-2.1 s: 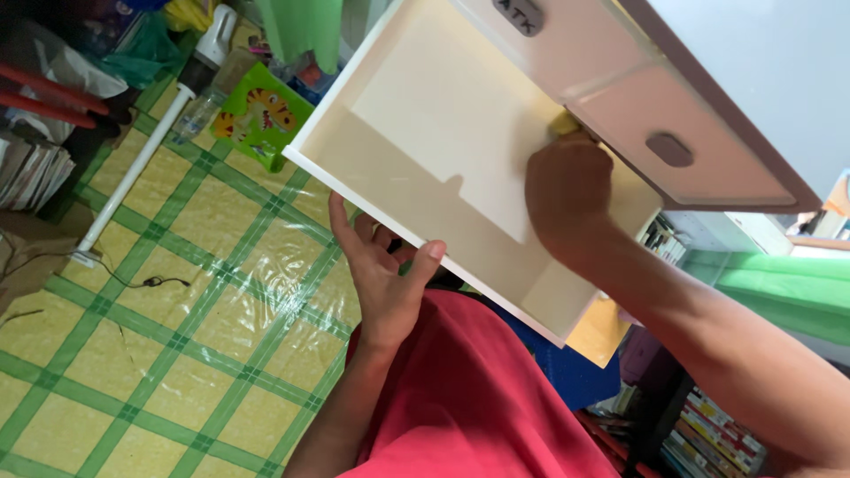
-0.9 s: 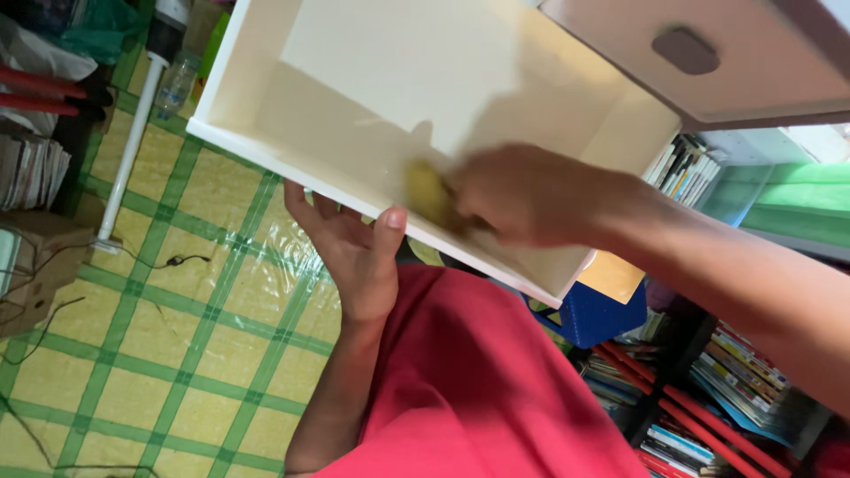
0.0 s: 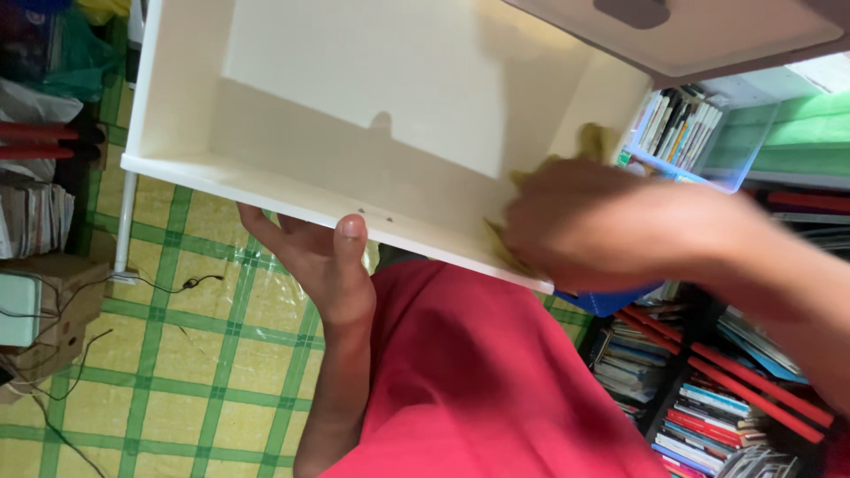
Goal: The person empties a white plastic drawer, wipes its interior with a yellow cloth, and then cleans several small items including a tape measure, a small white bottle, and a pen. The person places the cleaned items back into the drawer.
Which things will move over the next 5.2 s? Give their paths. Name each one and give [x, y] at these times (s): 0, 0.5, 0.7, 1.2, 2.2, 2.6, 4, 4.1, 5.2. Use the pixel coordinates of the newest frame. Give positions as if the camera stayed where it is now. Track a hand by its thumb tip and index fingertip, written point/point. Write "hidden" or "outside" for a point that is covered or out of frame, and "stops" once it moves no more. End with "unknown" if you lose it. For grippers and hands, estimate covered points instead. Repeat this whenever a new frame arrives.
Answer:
empty white plastic drawer: [379, 119] [384, 127] [396, 105] [432, 31] hidden hidden hidden hidden hidden
yellow cloth: [538, 199] [594, 336] [542, 323] [578, 260] [653, 132] [654, 133] hidden hidden [571, 153]
stack of small round white lids: hidden hidden hidden [601, 114] [601, 114] [596, 115] [592, 115] [595, 113] [586, 125]
left hand: [354, 214]/[255, 173] [419, 240]/[280, 164] [436, 187]/[292, 154] [503, 75]/[384, 17] [570, 141]/[562, 127] [570, 138]/[561, 122] [569, 138]/[568, 127] [569, 137]/[570, 126] [554, 146]/[561, 119]
right hand: [572, 269]/[581, 253] [607, 315]/[645, 325] [548, 286]/[555, 290] [574, 228]/[578, 231] [614, 107]/[611, 107] [611, 115]/[609, 115] [591, 131]/[599, 123] [590, 133]/[600, 125] [564, 153]/[573, 133]

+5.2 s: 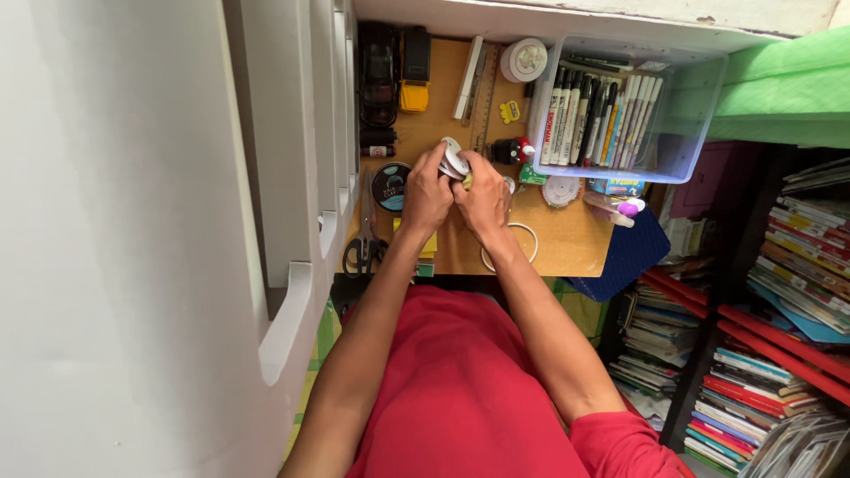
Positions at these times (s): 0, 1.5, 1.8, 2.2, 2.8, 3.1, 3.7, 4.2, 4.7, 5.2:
yellow cloth: [465, 178] hidden hidden [439, 250] hidden hidden hidden [420, 321] [319, 344] [315, 347]
stack of small round white lids: [453, 161] [445, 224] [439, 232] [427, 235] hidden hidden hidden [402, 184] stops
left hand: [444, 174]/[443, 140] [447, 227]/[438, 194] [446, 232]/[432, 199] [438, 236]/[421, 217] [394, 201]/[388, 198] [388, 204]/[385, 203] [398, 208]/[392, 202] [271, 258]/[271, 247] [134, 287]/[137, 265] [140, 244]/[159, 236]
right hand: [457, 179]/[462, 154] [448, 238]/[453, 212] [442, 242]/[449, 209] [432, 247]/[439, 219] [401, 210]/[404, 189] [401, 204]/[407, 185] [405, 202]/[412, 182] [402, 294]/[414, 285] [306, 316]/[320, 308] [306, 319]/[323, 309]

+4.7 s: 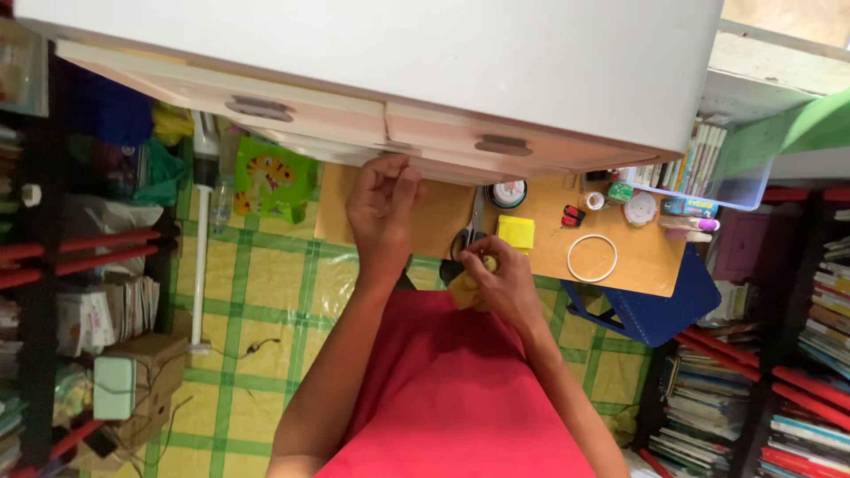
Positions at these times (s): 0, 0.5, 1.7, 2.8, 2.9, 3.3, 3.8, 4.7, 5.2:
white plastic drawer with stationery: hidden [388, 145] [385, 200] [379, 223] stops
yellow cloth: [469, 283] [456, 294] [471, 309] [512, 359] [533, 385] [683, 393] [674, 354] [682, 325] [683, 334]
round orange and black lamp with white dome: hidden hidden [364, 218] [523, 303] [532, 327] [568, 351] [597, 340] [605, 301] [608, 302]
left hand: [410, 173]/[409, 162] [408, 152]/[411, 155] [374, 276]/[374, 267] [483, 342]/[493, 349] [502, 330]/[524, 342] [580, 326]/[609, 344] [631, 318]/[641, 343] [618, 282]/[649, 283] [622, 282]/[648, 286]
right hand: [465, 254]/[470, 254] [455, 265]/[463, 264] [458, 283]/[464, 283] [537, 317]/[542, 290] [553, 342]/[551, 315] [739, 405]/[710, 394] [681, 355]/[670, 339] [674, 324]/[695, 316] [675, 330]/[689, 320]

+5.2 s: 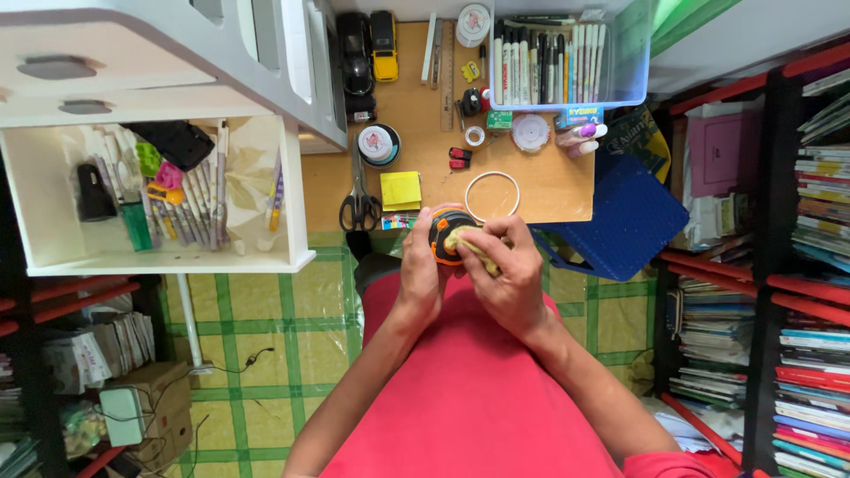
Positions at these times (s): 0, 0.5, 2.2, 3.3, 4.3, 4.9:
yellow cloth: [471, 248] [480, 245] hidden [462, 203] stops
round orange and black lamp with white dome: [452, 236] [436, 233] [406, 88] [488, 133] [431, 181] [441, 182]
blue spray bottle with white trigger: hidden hidden outside [568, 270] [506, 261] [520, 267]
left hand: [421, 208]/[459, 207] [400, 212]/[437, 207] [336, 69]/[386, 48] [469, 92]/[513, 108] [392, 155]/[441, 159] [434, 168]/[448, 149]
right hand: [461, 245]/[464, 230] [467, 239]/[473, 228] outside [574, 290]/[598, 220] [483, 266]/[480, 221] [493, 267]/[496, 226]

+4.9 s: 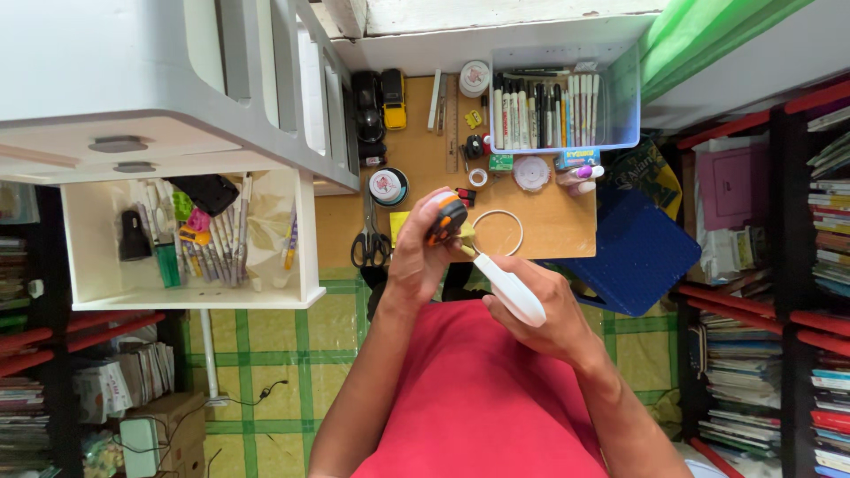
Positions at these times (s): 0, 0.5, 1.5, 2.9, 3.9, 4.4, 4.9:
yellow cloth: [466, 236] [466, 236] [466, 236] [466, 236] [466, 239] [486, 285] [504, 299]
round orange and black lamp with white dome: [444, 218] [449, 231] [405, 242] [431, 194] [412, 235] [466, 243] [491, 257]
blue spray bottle with white trigger: [518, 297] [527, 299] [505, 126] outside hidden hidden hidden
left hand: [433, 208]/[448, 190] [477, 245]/[437, 193] [369, 225]/[413, 221] [412, 181]/[432, 175] [383, 225]/[418, 220] [432, 228]/[463, 216] [464, 249]/[488, 233]
right hand: [488, 299]/[489, 262] [500, 300]/[495, 269] [485, 100]/[481, 101] [464, 92]/[466, 82] [484, 246]/[484, 232] [478, 272]/[494, 274] [493, 277]/[520, 278]

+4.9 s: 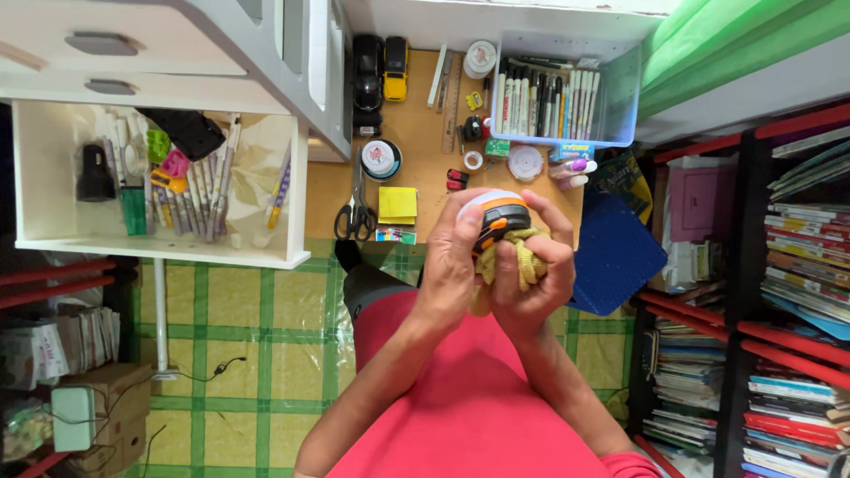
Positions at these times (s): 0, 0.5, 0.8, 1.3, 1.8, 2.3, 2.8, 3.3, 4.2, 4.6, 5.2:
yellow cloth: [511, 259] [550, 225] [522, 234] [527, 241] [553, 232] [560, 242] [525, 272] [530, 249] [604, 272] [571, 255] [460, 251]
round orange and black lamp with white dome: [497, 219] [490, 229] [482, 234] [480, 237] [487, 238] [497, 247] [488, 247] [503, 278] [576, 291] [530, 261] [446, 246]
left hand: [472, 208]/[495, 196] [455, 206]/[492, 210] [452, 208]/[491, 209] [453, 215]/[482, 213] [449, 212]/[488, 221] [464, 222]/[496, 227] [506, 268]/[492, 219] [526, 304]/[495, 232] [572, 316]/[587, 239] [537, 291]/[537, 223] [455, 240]/[469, 255]
right hand: [499, 238]/[527, 241] [563, 200]/[573, 200] [503, 227]/[517, 209] [493, 234]/[514, 224] [537, 201]/[548, 211] [540, 221]/[542, 210] [527, 279]/[497, 250] [532, 248]/[512, 211] [603, 261]/[580, 257] [599, 238]/[569, 245] [476, 232]/[451, 221]

